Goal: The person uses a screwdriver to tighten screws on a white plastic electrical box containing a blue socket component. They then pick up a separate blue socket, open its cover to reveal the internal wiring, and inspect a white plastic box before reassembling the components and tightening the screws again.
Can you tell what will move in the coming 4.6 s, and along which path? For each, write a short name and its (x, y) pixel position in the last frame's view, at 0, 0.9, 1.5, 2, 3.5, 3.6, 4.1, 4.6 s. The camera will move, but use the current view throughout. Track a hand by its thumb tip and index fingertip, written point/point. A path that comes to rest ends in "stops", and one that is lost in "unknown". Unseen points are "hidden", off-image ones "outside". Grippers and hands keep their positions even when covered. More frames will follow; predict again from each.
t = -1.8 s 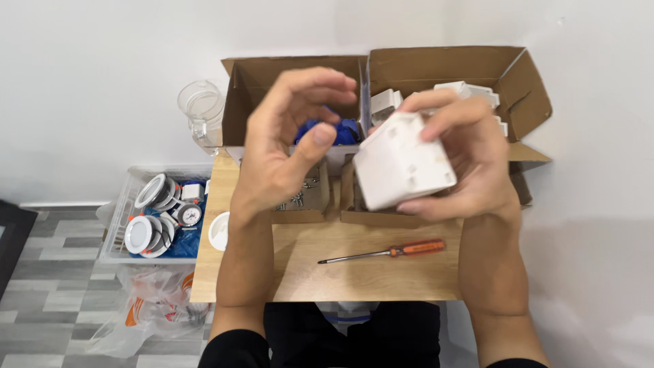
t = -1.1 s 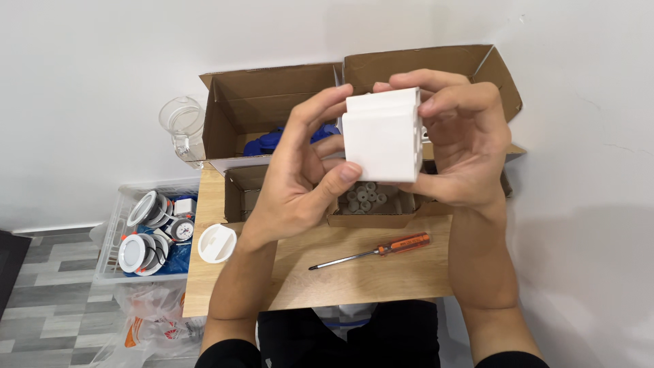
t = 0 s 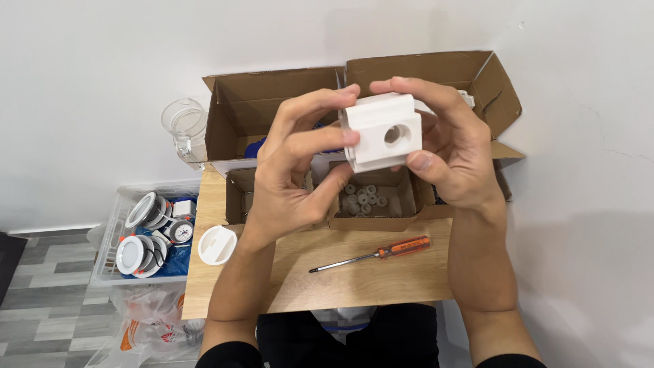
white plastic electrical box: (381, 133) (367, 135) (375, 133) (378, 134) (366, 142) stops
left hand: (351, 155)/(351, 139) (358, 171)/(338, 86) (371, 179)/(356, 111) (368, 169)/(365, 136) (358, 179)/(331, 126) (360, 180)/(334, 121) (368, 181)/(330, 123) (368, 177)/(326, 133)
right hand: (411, 155)/(400, 84) (382, 170)/(394, 138) (414, 172)/(409, 87) (431, 150)/(390, 84) (384, 178)/(423, 104) (384, 179)/(423, 106) (386, 180)/(423, 108) (401, 171)/(406, 93)

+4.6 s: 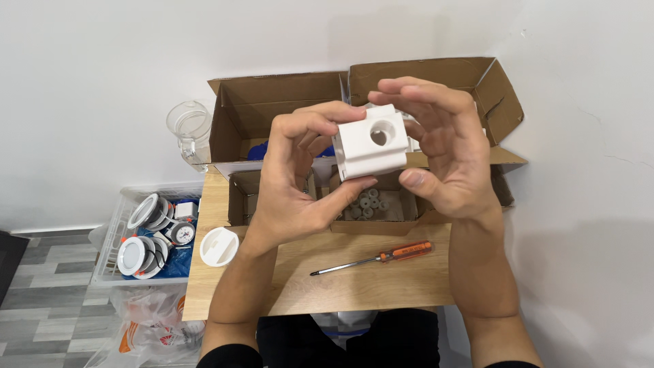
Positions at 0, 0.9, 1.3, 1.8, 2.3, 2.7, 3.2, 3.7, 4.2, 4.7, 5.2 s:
white plastic electrical box: (371, 142) (377, 151) (372, 150) (369, 136) (383, 118) (381, 127) (392, 126) stops
white box with blue socket: hidden hidden hidden hidden hidden hidden hidden hidden (172, 290) (217, 249) (204, 242)
left hand: (372, 179)/(331, 135) (348, 168)/(347, 144) (350, 168)/(338, 148) (347, 154)/(343, 145) (370, 149)/(365, 131) (380, 160)/(373, 141) (389, 286)/(394, 255) (111, 346)/(161, 346) (139, 294)/(148, 293) (232, 264)/(216, 251) (213, 256)/(191, 241)
right hand: (404, 172)/(410, 97) (403, 174)/(407, 133) (414, 154)/(401, 124) (413, 148)/(385, 100) (384, 130)/(385, 97) (383, 113)/(384, 117) (386, 117)/(382, 93) (271, 230)/(261, 230) (250, 345)/(232, 336) (299, 343)/(293, 339) (308, 350)/(299, 342)

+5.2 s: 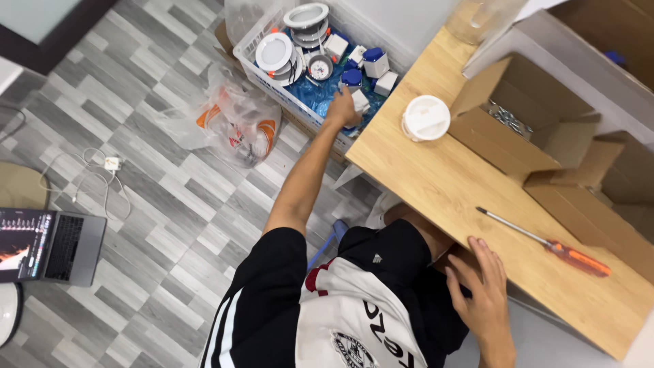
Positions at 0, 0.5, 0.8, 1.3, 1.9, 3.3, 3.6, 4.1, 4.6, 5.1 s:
white box with blue socket: (359, 102) (345, 71) (411, 159) (501, 268) (513, 272) (515, 272) (517, 273) (520, 275) (511, 268) (517, 275)
small white threaded plug: hidden hidden hidden (502, 260) (510, 263) (517, 265) (518, 266) (527, 270) (647, 229) hidden
left hand: (358, 121)/(347, 93) (359, 81)/(339, 48) (409, 178)/(406, 138) (491, 286)/(507, 250) (512, 269)/(537, 267) (521, 283)/(515, 265) (522, 285)/(524, 262) (524, 283)/(545, 266) (646, 244)/outside (592, 284)/(607, 272)
right hand: (451, 271)/(451, 260) (473, 289)/(471, 279) (489, 304)/(487, 294) (486, 287)/(544, 257) (486, 276)/(524, 254) (492, 277)/(529, 258) (493, 278)/(529, 259) (493, 279)/(530, 260) (491, 280)/(529, 259) (529, 298)/(572, 277)

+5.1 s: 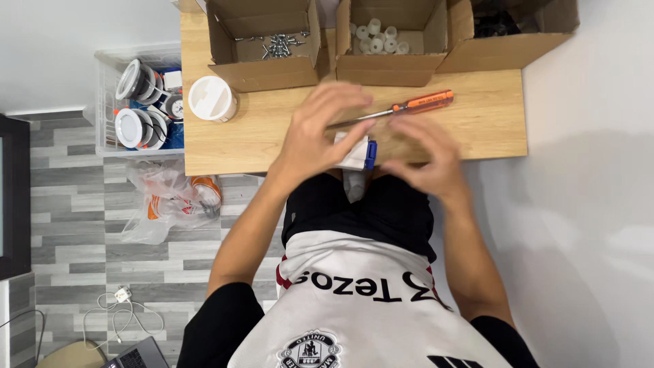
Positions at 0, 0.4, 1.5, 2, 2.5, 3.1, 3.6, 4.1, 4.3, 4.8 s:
white box with blue socket: (356, 152) (359, 152) (344, 124) (353, 124) (352, 127) (353, 128) (347, 125) stops
orange-handled screwdriver: (392, 110) (391, 110) (395, 206) (397, 210) (393, 215) (402, 197) (424, 189) (429, 180) stops
left hand: (374, 119)/(373, 102) (384, 169)/(379, 139) (353, 139)/(359, 111) (359, 148)/(366, 113) (363, 151)/(367, 118) (366, 151)/(366, 118) (358, 150)/(357, 110) stops
right hand: (380, 162)/(392, 120) (396, 120)/(399, 92) (402, 225)/(396, 200) (404, 225)/(395, 200) (408, 228)/(394, 203) (406, 212)/(404, 195) (471, 194)/(447, 200) (455, 203)/(458, 205) (443, 206)/(459, 194) (453, 202)/(457, 190)

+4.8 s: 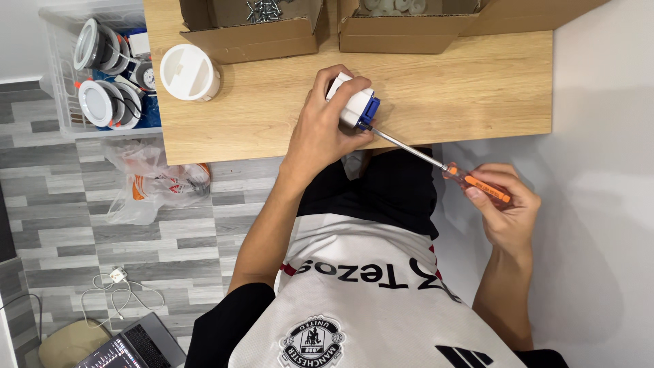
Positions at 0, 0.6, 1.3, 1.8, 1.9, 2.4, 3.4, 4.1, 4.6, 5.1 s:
orange-handled screwdriver: (442, 167) (442, 166) (439, 168) (444, 166) (442, 169) (445, 168) (438, 173) (444, 174) (415, 162) (435, 155)
small metal screw: hidden hidden hidden hidden hidden hidden hidden (368, 128) (347, 121) (285, 14)
left hand: (366, 133)/(368, 86) (367, 134)/(368, 86) (366, 132)/(369, 85) (368, 132)/(369, 86) (368, 132)/(368, 86) (367, 131)/(368, 86) (369, 129)/(369, 84) (371, 130)/(371, 81) (338, 122)/(377, 96) (306, 12)/(298, 13)
right hand: (470, 189)/(476, 176) (476, 183)/(474, 172) (476, 184)/(473, 172) (460, 190)/(485, 163) (482, 183)/(474, 170) (465, 189)/(478, 188) (482, 188)/(470, 175) (458, 201)/(470, 199) (436, 195)/(449, 193) (457, 192)/(469, 184)

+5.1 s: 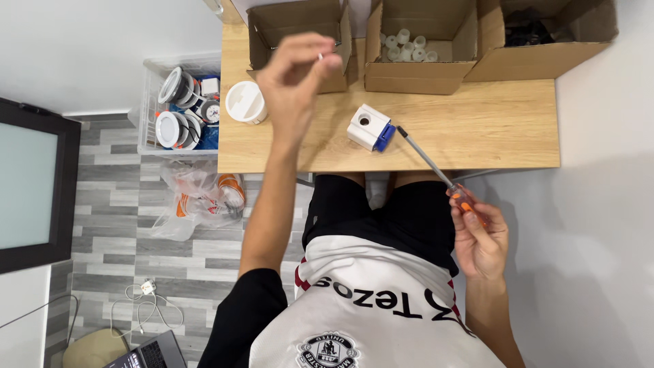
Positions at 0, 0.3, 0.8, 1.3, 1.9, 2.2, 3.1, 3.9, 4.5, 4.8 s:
white box with blue socket: (371, 129) (371, 129) (375, 128) (374, 137) (374, 140) stops
orange-handled screwdriver: (447, 181) (462, 181) (490, 173) (478, 180) (466, 179) stops
left hand: (335, 55)/(330, 56) (312, 15)/outside (376, 150)/(387, 109) (385, 160)/(386, 129) (387, 162)/(390, 132) (386, 162)/(389, 133) (383, 165)/(387, 138) stops
right hand: (468, 217)/(478, 207) (493, 211)/(493, 200) (527, 206)/(529, 193) (531, 193)/(526, 192) (515, 188)/(512, 188) (525, 181)/(500, 192) (498, 190)/(500, 182) (501, 187)/(493, 182) (507, 175)/(485, 186) (500, 188)/(495, 181)

